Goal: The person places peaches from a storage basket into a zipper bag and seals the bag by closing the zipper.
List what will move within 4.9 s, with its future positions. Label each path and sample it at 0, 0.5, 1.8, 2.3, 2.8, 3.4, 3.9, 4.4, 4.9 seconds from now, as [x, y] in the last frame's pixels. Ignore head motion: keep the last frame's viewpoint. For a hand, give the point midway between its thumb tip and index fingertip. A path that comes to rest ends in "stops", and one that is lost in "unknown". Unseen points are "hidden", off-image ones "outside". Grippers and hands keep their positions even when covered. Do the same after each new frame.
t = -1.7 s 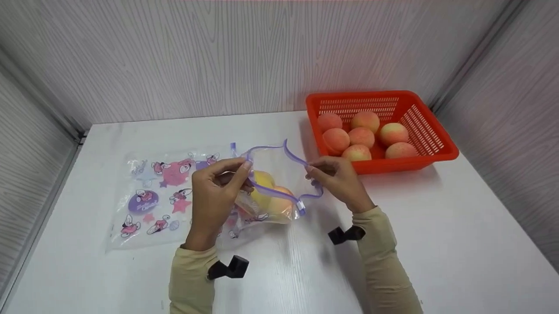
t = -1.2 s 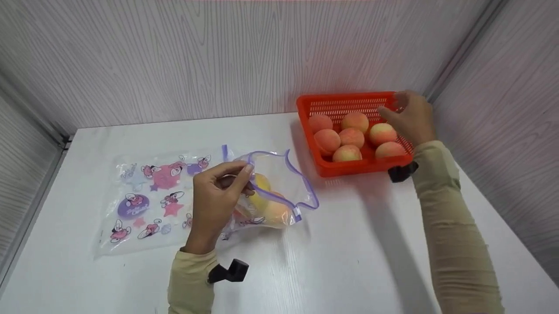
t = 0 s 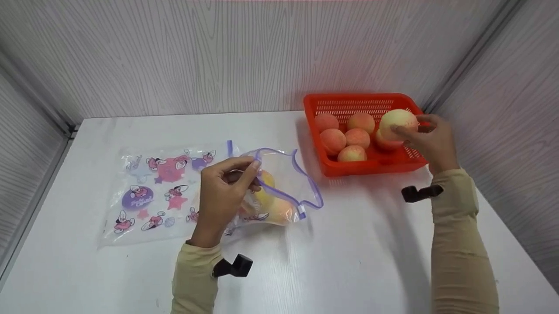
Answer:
yellow-pink peach: [398, 126] [327, 148] [299, 173] [294, 196] stops
yellow-pink peach: [352, 155] [352, 155] [352, 155] [352, 155] [352, 155] [352, 155] [349, 156] [349, 154] [364, 133]
right hand: [396, 120] [334, 144] [302, 169] [302, 163] [326, 145] [389, 87] [348, 139] [345, 149] [358, 126]

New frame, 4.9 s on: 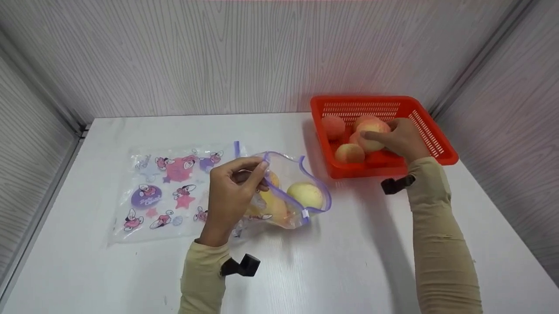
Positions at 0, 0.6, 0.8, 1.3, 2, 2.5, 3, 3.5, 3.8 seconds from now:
clear printed zipper bag with fruit: [282, 195] [282, 195] [282, 196] [281, 196] [282, 197] [281, 196] [273, 193] stops
yellow-pink peach: [304, 197] [304, 197] [304, 197] [304, 197] [304, 197] [304, 197] [297, 188] [290, 184] [295, 184]
yellow-pink peach: [372, 134] [351, 135] [340, 141] [314, 164] [291, 180] [276, 176] [265, 176] [258, 178] [259, 179]
left hand: [264, 160] [263, 161] [262, 160] [264, 161] [264, 161] [262, 159] [249, 156] [238, 153] [237, 151]
right hand: [365, 128] [350, 128] [341, 136] [316, 159] [306, 163] [321, 178] [312, 178] [310, 159] [311, 162]

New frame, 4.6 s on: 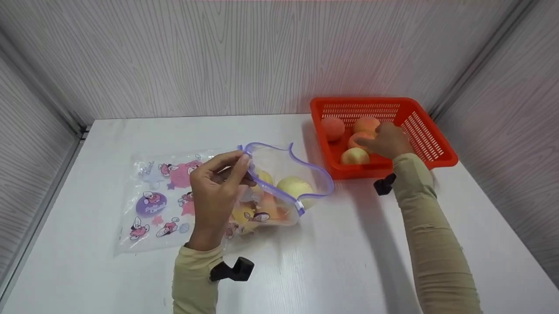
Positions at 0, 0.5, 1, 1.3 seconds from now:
yellow-pink peach: [355, 158] [352, 156] [357, 143] [358, 127]
right hand: [361, 135] [348, 153] [353, 138] [355, 120]

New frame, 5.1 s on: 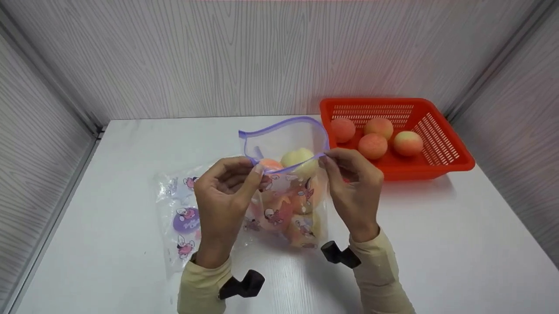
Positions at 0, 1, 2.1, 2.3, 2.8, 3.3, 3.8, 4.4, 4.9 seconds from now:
clear printed zipper bag with fruit: [287, 190] [289, 185] [279, 193] [279, 191] [282, 191] [263, 179] [259, 180] [296, 194] [285, 193]
yellow-pink peach: [270, 170] [265, 185] hidden hidden hidden hidden hidden hidden hidden
left hand: [255, 162] [230, 148] [204, 153] [205, 151] [257, 135] [347, 145] [338, 143] [304, 143] [258, 147]
right hand: [319, 153] [334, 145] [352, 144] [354, 145] [351, 143] [352, 141] [353, 142] [358, 141] [359, 140]

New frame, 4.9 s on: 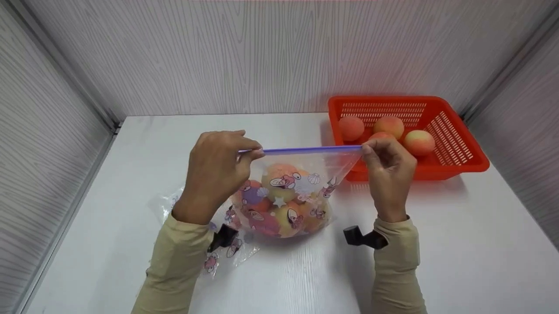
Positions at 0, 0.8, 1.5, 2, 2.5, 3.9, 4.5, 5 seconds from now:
clear printed zipper bag with fruit: [284, 193] [283, 193] [282, 192] [280, 191] [280, 177] [270, 122] [277, 132] [278, 134]
left hand: [259, 147] [211, 150] [218, 141] [219, 140] [212, 129] [256, 109] [271, 107] [271, 113]
right hand: [361, 142] [360, 142] [380, 139] [291, 149] [291, 135] [294, 118] [299, 133] [300, 133]

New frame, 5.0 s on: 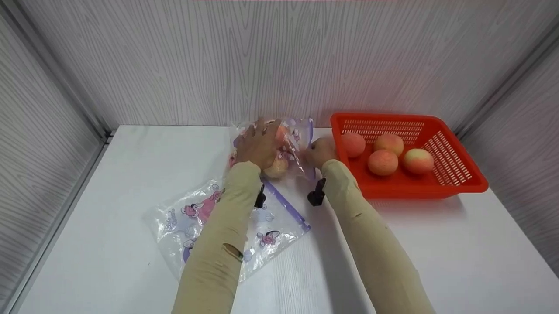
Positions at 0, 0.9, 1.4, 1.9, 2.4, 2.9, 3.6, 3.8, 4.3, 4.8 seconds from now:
empty clear printed zipper bag: [231, 227] [231, 227] [231, 227] [231, 227] [224, 239] [217, 243] [222, 250] [227, 257] [235, 260] [236, 260]
left hand: [274, 128] [275, 138] [283, 131] [279, 198] [284, 208] [285, 222] [273, 215] [276, 225] [289, 240] [292, 236]
right hand: [302, 149] [304, 150] [303, 134] [287, 167] [295, 200] [296, 197] [308, 190] [305, 192] [296, 196] [297, 194]

